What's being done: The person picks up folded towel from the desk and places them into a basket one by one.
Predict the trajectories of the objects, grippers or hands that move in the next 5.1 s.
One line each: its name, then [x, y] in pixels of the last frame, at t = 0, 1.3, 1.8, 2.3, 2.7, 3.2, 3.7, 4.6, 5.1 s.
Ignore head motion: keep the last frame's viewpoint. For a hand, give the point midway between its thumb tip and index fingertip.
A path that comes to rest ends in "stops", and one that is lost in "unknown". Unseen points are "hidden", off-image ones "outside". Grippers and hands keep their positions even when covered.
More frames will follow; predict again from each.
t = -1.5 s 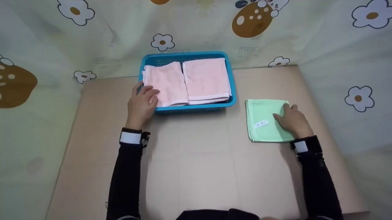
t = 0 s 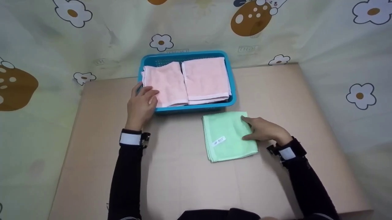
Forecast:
folded green towel: [230, 136] [216, 136] [218, 136] [218, 136] [224, 134] [222, 127] [199, 105] [166, 84] [166, 83]
left hand: [154, 96] [188, 136] [200, 141] [201, 140] [202, 138] [198, 132] [180, 106] [141, 83] [148, 86]
right hand: [240, 129] [227, 129] [226, 130] [227, 130] [231, 130] [231, 125] [210, 105] [177, 80] [176, 80]

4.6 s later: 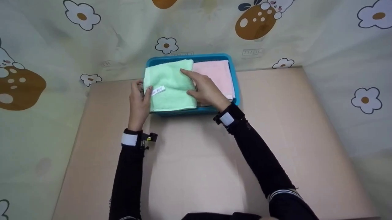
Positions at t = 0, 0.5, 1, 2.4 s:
left hand: [146, 84] [153, 88] [154, 94] [156, 96]

